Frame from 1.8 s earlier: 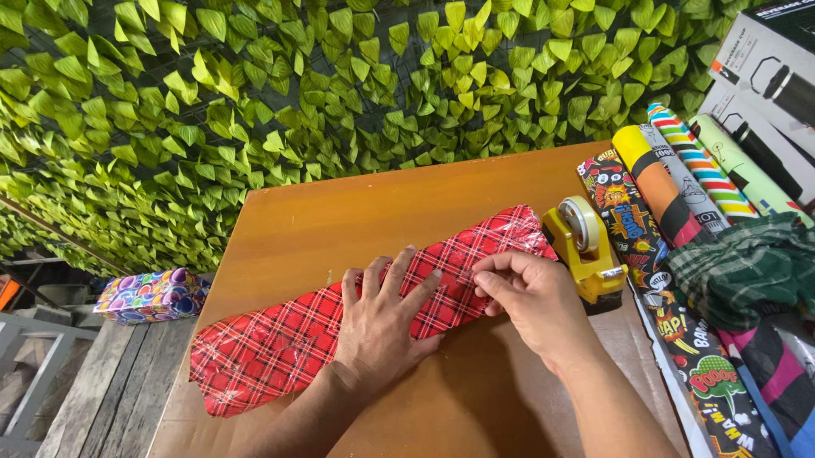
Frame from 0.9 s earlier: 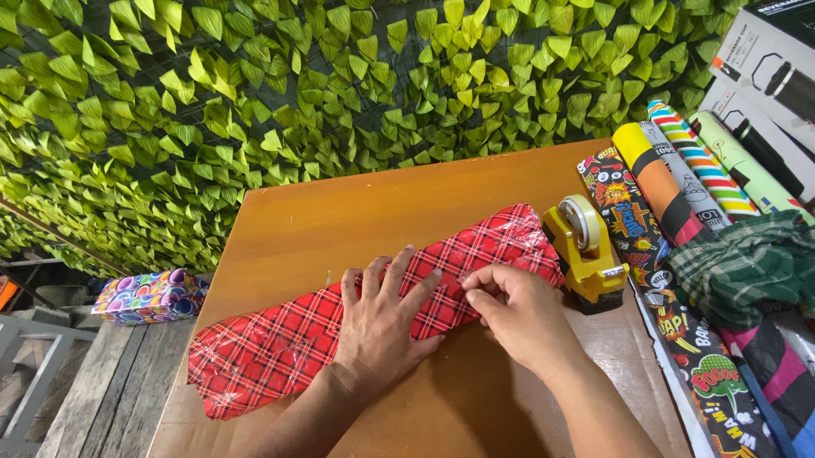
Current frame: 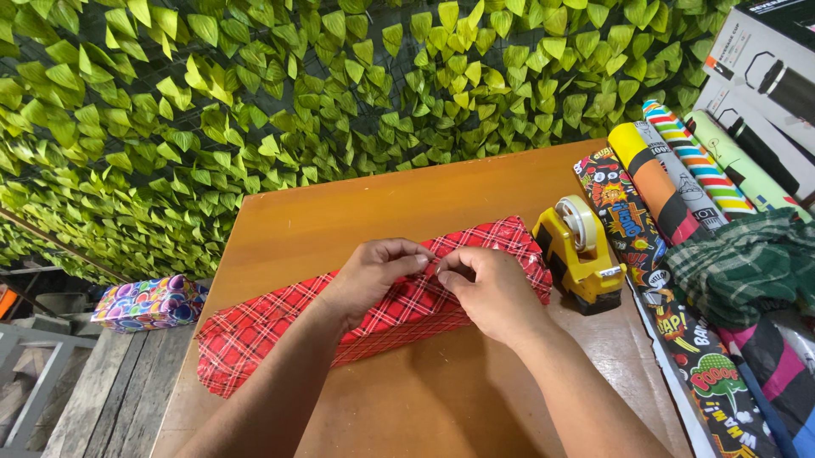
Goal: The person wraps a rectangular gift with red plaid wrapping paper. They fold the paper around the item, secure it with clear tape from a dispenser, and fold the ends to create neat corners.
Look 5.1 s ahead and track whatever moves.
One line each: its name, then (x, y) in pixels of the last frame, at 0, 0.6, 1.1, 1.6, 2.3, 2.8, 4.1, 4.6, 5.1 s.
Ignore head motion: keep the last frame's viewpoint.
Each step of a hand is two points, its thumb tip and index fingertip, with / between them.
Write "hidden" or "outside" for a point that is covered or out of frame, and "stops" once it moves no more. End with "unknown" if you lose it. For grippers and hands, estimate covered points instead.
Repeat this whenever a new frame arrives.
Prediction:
gift wrapped in red plaid paper: (376, 308) (376, 308) (376, 308) (376, 308) (373, 323) (375, 329) (372, 333) (369, 331) (355, 313)
piece of clear tape: (434, 263) (434, 272) (445, 264) (436, 272) (463, 291) (463, 308) (455, 311) (457, 325) hidden
left hand: (424, 262)/(433, 259) (428, 272)/(431, 271) (423, 266)/(427, 270) (426, 269)/(429, 270) (442, 337)/(428, 291) (436, 373)/(437, 306) (436, 378)/(440, 315) (429, 380)/(432, 314) (422, 334)/(402, 268)
right hand: (439, 274)/(439, 273) (437, 284)/(437, 281) (463, 258)/(461, 261) (442, 278)/(449, 283) (473, 282)/(471, 293) (474, 305)/(468, 318) (461, 307)/(473, 353) (459, 328)/(488, 356) (462, 317)/(489, 321)

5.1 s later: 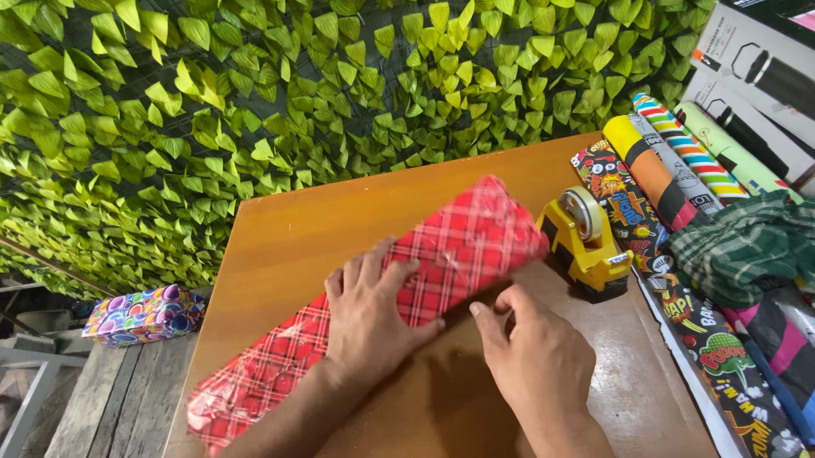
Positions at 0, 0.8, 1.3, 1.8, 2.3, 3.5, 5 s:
gift wrapped in red plaid paper: (369, 309) (424, 300) (428, 296) (427, 300) (428, 296) stops
piece of clear tape: hidden hidden hidden hidden hidden (588, 257) (524, 275)
left hand: (438, 326)/(414, 262) (397, 326)/(399, 286) (418, 339)/(412, 283) (431, 376)/(423, 295) (413, 330)/(425, 294) (593, 280)/(570, 268) (504, 270)/(505, 272)
right hand: (476, 308)/(503, 311) (447, 311)/(465, 278) (437, 331)/(461, 265) (438, 348)/(462, 265) (438, 341)/(465, 267) (599, 256)/(595, 265) (588, 284)/(541, 274)

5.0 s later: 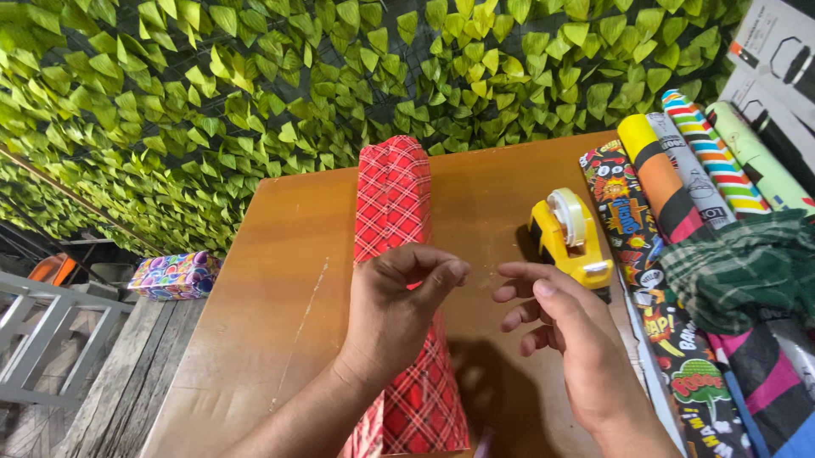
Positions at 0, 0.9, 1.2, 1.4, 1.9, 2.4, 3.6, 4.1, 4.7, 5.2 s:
gift wrapped in red plaid paper: (399, 290) (388, 291) (388, 292) (389, 292) (387, 295) (387, 295) (391, 293) (391, 291) (361, 293) (374, 282)
piece of clear tape: (478, 272) (407, 328) (395, 342) (391, 345) (381, 333) (375, 332) (386, 336) (386, 331) hidden hidden
left hand: (456, 265)/(460, 267) (357, 357)/(369, 341) (364, 361)/(380, 343) (373, 368)/(380, 343) (359, 340)/(373, 321) (350, 335)/(374, 327) (376, 345)/(373, 330) (371, 340)/(373, 330) (360, 308)/(340, 256) (351, 287)/(360, 235)
right hand: (543, 287)/(504, 273) (422, 330)/(419, 337) (400, 341)/(411, 348) (396, 342)/(410, 347) (384, 334)/(403, 334) (380, 339)/(393, 340) (395, 343)/(418, 338) (383, 335)/(433, 299) (364, 344)/(390, 323) (591, 271)/(606, 265)

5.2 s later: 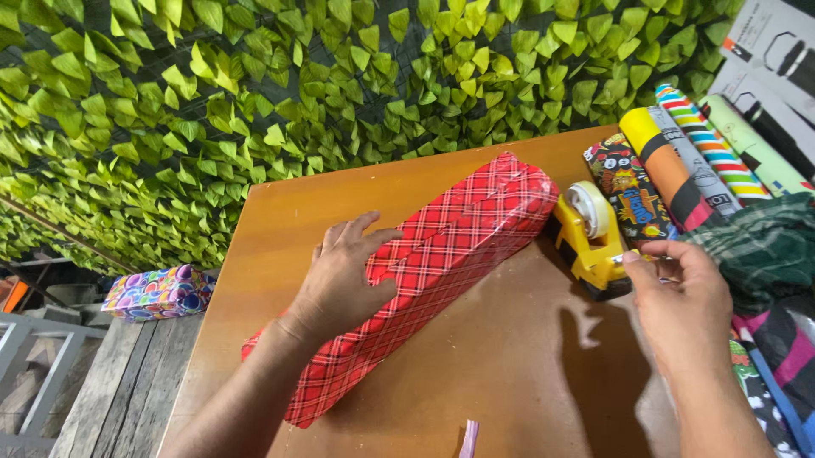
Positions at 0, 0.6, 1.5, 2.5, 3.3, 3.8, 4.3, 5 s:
gift wrapped in red plaid paper: (407, 280) (405, 279) (405, 279) (405, 279) (399, 276) (355, 274) (362, 282) (363, 284)
piece of clear tape: hidden (587, 248) (606, 278) (485, 289) (422, 294) (357, 284) (353, 290) (360, 297)
left hand: (390, 284)/(397, 231) (602, 289)/(582, 258) (605, 280)/(592, 257) (464, 286)/(469, 286) (388, 350)/(378, 255) (336, 349)/(338, 277) (342, 356)/(330, 300) (344, 361)/(347, 287)
right hand: (630, 261)/(642, 255) (594, 240)/(590, 252) (614, 280)/(615, 289) (543, 285)/(502, 302) (431, 298)/(428, 300) (362, 284)/(366, 292) (358, 291)/(360, 299) (363, 296)/(367, 314)

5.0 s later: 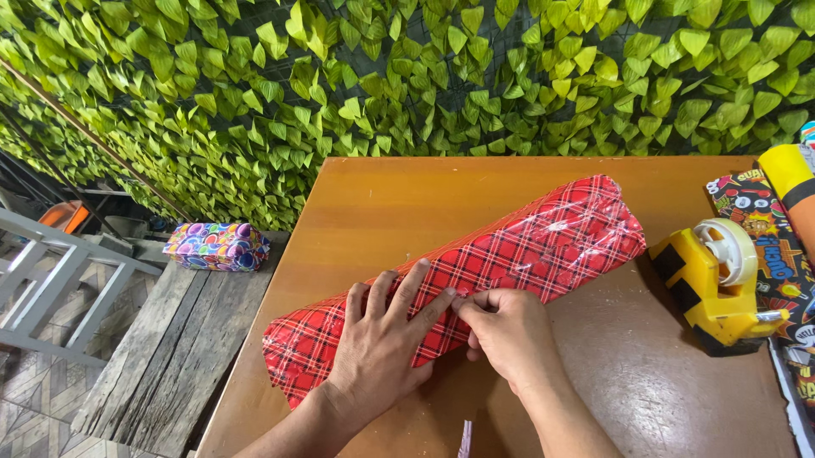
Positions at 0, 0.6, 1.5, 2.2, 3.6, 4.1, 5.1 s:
gift wrapped in red plaid paper: (456, 286) (456, 289) (438, 292) (450, 263) (445, 252) (442, 254) (435, 252)
left hand: (427, 365)/(447, 289) (429, 369)/(453, 290) (392, 304)/(412, 269) (454, 336)/(461, 270) (512, 317)/(503, 255) (507, 309)/(509, 249) (499, 320)/(508, 259)
right hand: (458, 301)/(458, 320) (457, 304)/(494, 337) (460, 296)/(480, 247) (601, 371)/(591, 358) (547, 307)/(564, 288) (535, 322)/(543, 312) (481, 355)/(507, 316)

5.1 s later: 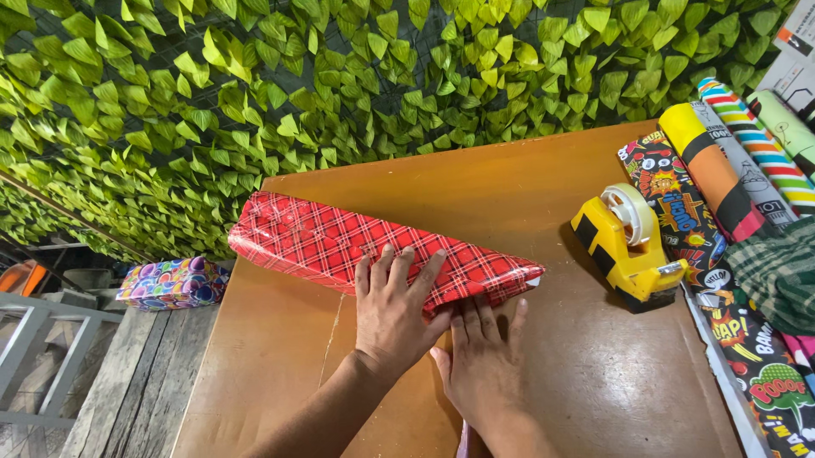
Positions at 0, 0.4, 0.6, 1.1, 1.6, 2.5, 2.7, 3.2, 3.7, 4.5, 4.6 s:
gift wrapped in red plaid paper: (379, 257) (380, 257) (381, 257) (380, 257) (379, 255) (378, 252) (379, 251) (380, 250) (393, 247) (379, 245) (380, 245)
left hand: (444, 312)/(440, 252) (442, 315)/(439, 255) (444, 316)/(441, 256) (443, 315)/(440, 256) (445, 320)/(440, 257) (475, 355)/(459, 306) (476, 354)/(459, 307) (472, 356)/(458, 310) (444, 323)/(425, 268) (435, 306)/(429, 258) (434, 307)/(430, 257)
right hand: (435, 349)/(458, 306) (442, 351)/(460, 306) (439, 356)/(458, 307) (449, 328)/(466, 292) (451, 328)/(467, 281) (491, 324)/(496, 276) (497, 323)/(500, 277) (482, 318)/(482, 281) (473, 323)/(483, 273) (454, 318)/(468, 305) (456, 300)/(456, 301)

